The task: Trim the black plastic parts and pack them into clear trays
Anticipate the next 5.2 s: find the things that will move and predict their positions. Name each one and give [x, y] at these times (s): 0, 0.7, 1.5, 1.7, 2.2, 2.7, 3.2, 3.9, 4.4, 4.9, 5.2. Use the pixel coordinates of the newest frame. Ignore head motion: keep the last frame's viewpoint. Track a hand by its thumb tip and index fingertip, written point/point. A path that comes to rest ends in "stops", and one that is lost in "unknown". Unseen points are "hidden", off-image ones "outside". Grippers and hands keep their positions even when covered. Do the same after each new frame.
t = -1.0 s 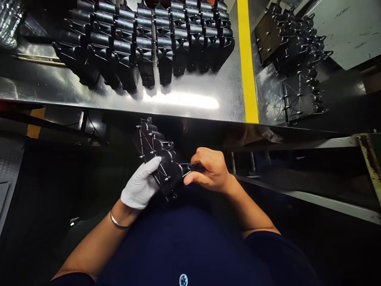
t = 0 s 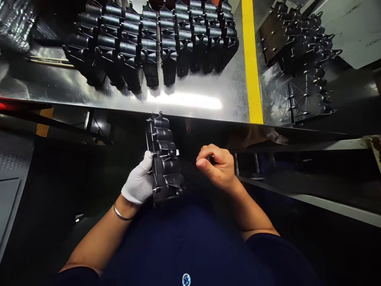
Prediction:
black plastic part: [163, 160] [167, 172] [161, 153] [157, 151] [155, 155] [162, 157] [164, 158] [168, 163] [160, 162] [166, 163] [169, 164]
thin metal trimming tool: [211, 159] [219, 153] [207, 156] [208, 160] [193, 166] [197, 165] [196, 160] [218, 146] [213, 147] [216, 142] [217, 144]
left hand: [157, 147]/[173, 150] [164, 170]/[169, 166] [163, 154]/[166, 145] [160, 152]/[159, 145] [161, 170]/[162, 155] [167, 164]/[163, 160] [168, 161]/[170, 155] [161, 156]/[164, 150] [152, 159]/[151, 154] unknown
right hand: [194, 163]/[199, 165] [203, 166]/[197, 143] [189, 155]/[190, 162] [194, 149]/[196, 157] [194, 171]/[192, 172] [183, 182]/[198, 170] [186, 169]/[200, 169] [192, 152]/[203, 155] [189, 159]/[201, 160] [190, 153]/[201, 155] [193, 160]/[209, 162]

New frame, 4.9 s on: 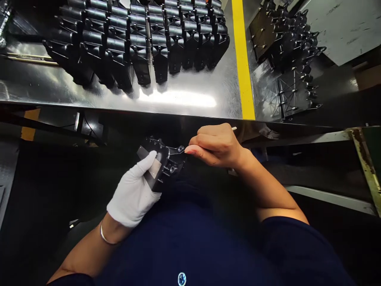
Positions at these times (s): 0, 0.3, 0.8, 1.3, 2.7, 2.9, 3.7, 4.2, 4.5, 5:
black plastic part: [160, 163] [164, 163] [153, 155] [157, 156] [159, 158] [160, 159] [163, 166] [162, 163] [158, 158] [154, 157]
thin metal trimming tool: [210, 139] [210, 141] [208, 173] [188, 130] [190, 151] [186, 155] [201, 140] [193, 143] [188, 159] [187, 157]
right hand: [184, 151]/[195, 153] [188, 158]/[204, 159] [205, 172]/[205, 179] [186, 139]/[171, 134] [190, 154]/[180, 157] [187, 160]/[180, 161] [198, 144]/[191, 148] [195, 147]/[187, 149] [191, 163]/[183, 163] [186, 161]/[181, 162]

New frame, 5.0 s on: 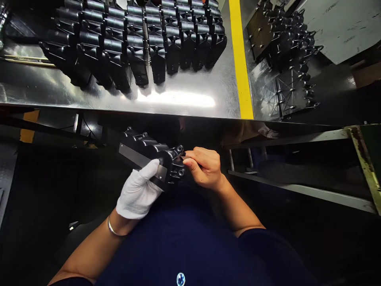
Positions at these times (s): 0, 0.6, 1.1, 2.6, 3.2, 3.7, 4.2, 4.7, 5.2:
black plastic part: [152, 157] [157, 162] hidden [138, 154] [141, 155] [162, 162] [164, 162] [170, 167] [167, 166]
thin metal trimming tool: [185, 157] [200, 140] [181, 163] [186, 156] [206, 171] [213, 159] [210, 158] [210, 164] [206, 158]
left hand: [155, 164]/[157, 146] [160, 166]/[157, 154] unknown
right hand: [184, 161]/[180, 162] [198, 141]/[191, 145] [181, 166]/[182, 177] [188, 157]/[186, 164] [186, 181]/[197, 187] [181, 187]/[200, 174] [181, 182]/[202, 172] [185, 190]/[175, 176] [184, 159]/[179, 154]

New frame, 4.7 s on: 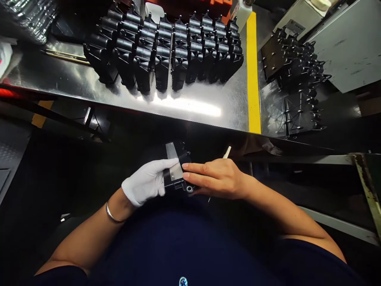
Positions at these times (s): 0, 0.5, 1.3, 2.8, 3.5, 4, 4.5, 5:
black plastic part: [179, 168] [178, 167] [183, 194] [179, 187] [180, 184] [181, 189] [182, 183] [179, 177]
thin metal trimming tool: [220, 171] [217, 164] [203, 177] [194, 178] [193, 178] [202, 191] [198, 183] [198, 174]
left hand: [176, 161]/[183, 169] [174, 153]/[173, 159] [186, 175]/[181, 183] [179, 167]/[175, 175] [179, 165]/[175, 174] [184, 170]/[177, 179] [182, 165]/[175, 174] [179, 156]/[175, 166]
right hand: [193, 192]/[186, 177] [196, 162]/[191, 157] [195, 179]/[189, 178] [197, 176]/[196, 188] [197, 176]/[197, 187] [206, 194]/[205, 202] [187, 195]/[210, 191] [189, 182]/[204, 184]

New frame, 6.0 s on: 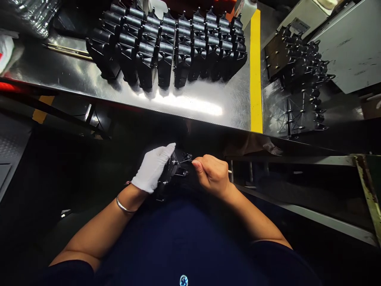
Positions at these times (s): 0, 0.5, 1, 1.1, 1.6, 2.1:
black plastic part: [174, 168] [176, 168] [180, 175] [182, 175] [182, 171] [174, 152]
thin metal trimming tool: [196, 163] [198, 166] [197, 177] [202, 185] [211, 173] [194, 166]
left hand: [176, 144]/[169, 160] [175, 144]/[169, 161] [180, 153]/[175, 163] [179, 154]/[175, 163] [177, 151]/[174, 159] [164, 126]/[166, 141]
right hand: [195, 163]/[193, 168] [196, 166]/[197, 176] [196, 181]/[207, 192] [204, 189]/[205, 199] [189, 196]/[207, 191] [179, 176]/[183, 160]

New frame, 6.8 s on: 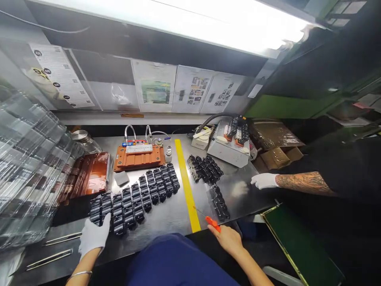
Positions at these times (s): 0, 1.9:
black plastic part: [97, 213] outside
red air blow gun: [211, 222] [194, 260]
left hand: [109, 215]/[90, 213] [136, 272]/[137, 266]
right hand: [211, 224]/[219, 235] [194, 268]/[206, 274]

